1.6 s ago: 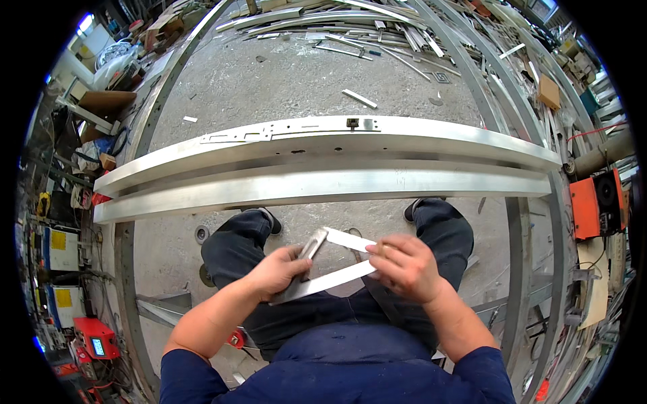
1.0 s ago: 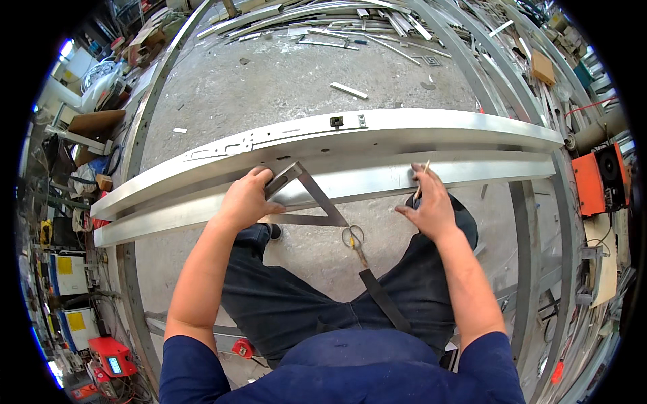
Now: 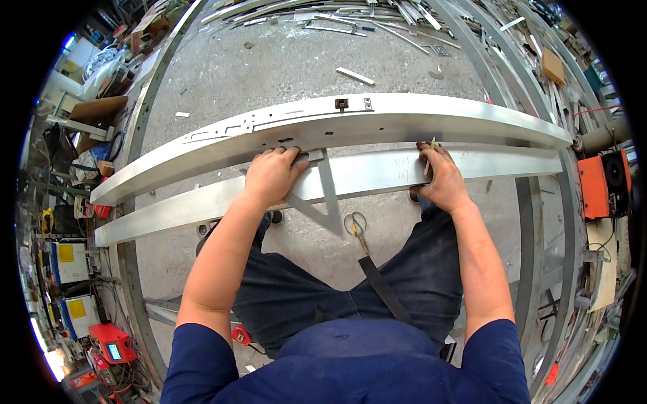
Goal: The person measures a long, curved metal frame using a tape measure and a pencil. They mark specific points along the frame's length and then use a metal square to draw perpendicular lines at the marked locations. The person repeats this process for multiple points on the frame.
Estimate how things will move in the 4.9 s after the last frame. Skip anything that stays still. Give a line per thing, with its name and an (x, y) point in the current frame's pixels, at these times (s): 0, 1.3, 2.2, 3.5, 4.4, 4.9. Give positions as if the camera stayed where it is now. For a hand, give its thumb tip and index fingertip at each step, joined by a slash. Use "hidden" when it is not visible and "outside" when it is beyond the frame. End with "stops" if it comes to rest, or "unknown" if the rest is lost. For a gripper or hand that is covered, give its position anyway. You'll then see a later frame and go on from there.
metal triangle square: (313, 188) (316, 191) (317, 190) (538, 256) (534, 281) (534, 281)
pencil: (430, 155) (411, 173) (351, 182) hidden hidden hidden
left hand: (306, 163)/(296, 154) (304, 161)/(304, 148) (309, 161)/(306, 152) (291, 224)/(280, 196) (192, 245)/(183, 235) (194, 227)/(184, 217)
right hand: (420, 188)/(423, 155) (395, 171)/(391, 164) (346, 190)/(345, 183) (535, 278)/(529, 278) (541, 277)/(540, 274) (460, 265)/(466, 267)

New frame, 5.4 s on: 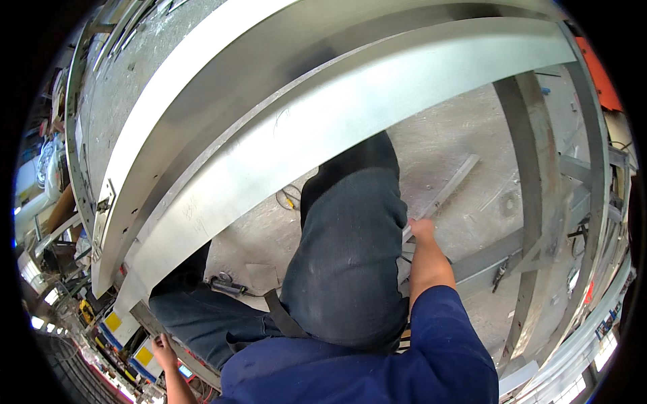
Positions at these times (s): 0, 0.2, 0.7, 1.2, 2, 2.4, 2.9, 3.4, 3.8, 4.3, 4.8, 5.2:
pencil: hidden hidden hidden hidden (150, 244) (189, 203) (195, 207) (198, 209) (194, 209) (194, 209) (203, 204) (203, 199)
narrow metal straightedge strip: (433, 207) (426, 203) (437, 199) (468, 228) (136, 320) (143, 303) (145, 299) (147, 296) (151, 288) (152, 286) (144, 300) (145, 302)
left hand: (162, 335)/(161, 339) (167, 338)/(166, 342) (170, 319)/(163, 312) (168, 322)/(161, 317) (154, 294)/(136, 289) (159, 283)/(144, 278) stops
right hand: (408, 218)/(417, 221) (409, 215)/(413, 219) (423, 185)/(420, 189) (423, 207)/(426, 196) (183, 271)/(166, 259) (218, 233)/(193, 220) (220, 229)/(191, 220) (220, 231)/(193, 221) (220, 234)/(192, 222) (219, 234)/(192, 222) (227, 228)/(198, 216) (229, 221)/(200, 209)

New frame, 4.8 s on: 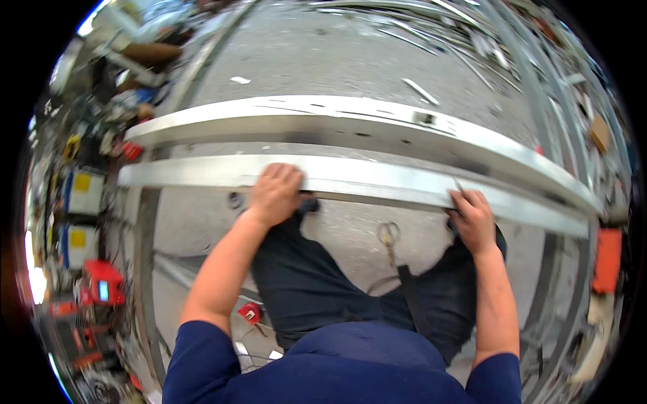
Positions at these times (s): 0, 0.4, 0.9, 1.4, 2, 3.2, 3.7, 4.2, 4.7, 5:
pencil: (462, 191) (462, 189) (462, 189) (467, 181) (307, 153) (466, 188) stops
left hand: (305, 196)/(298, 179) (309, 196)/(303, 173) (310, 180)/(304, 156) (321, 187)/(299, 145) (321, 191)/(296, 143) (282, 193)/(283, 171) stops
right hand: (452, 212)/(451, 192) (454, 210)/(453, 190) (450, 210)/(451, 190) (444, 199)/(449, 176) (305, 150)/(308, 155) (455, 212)/(458, 192) stops

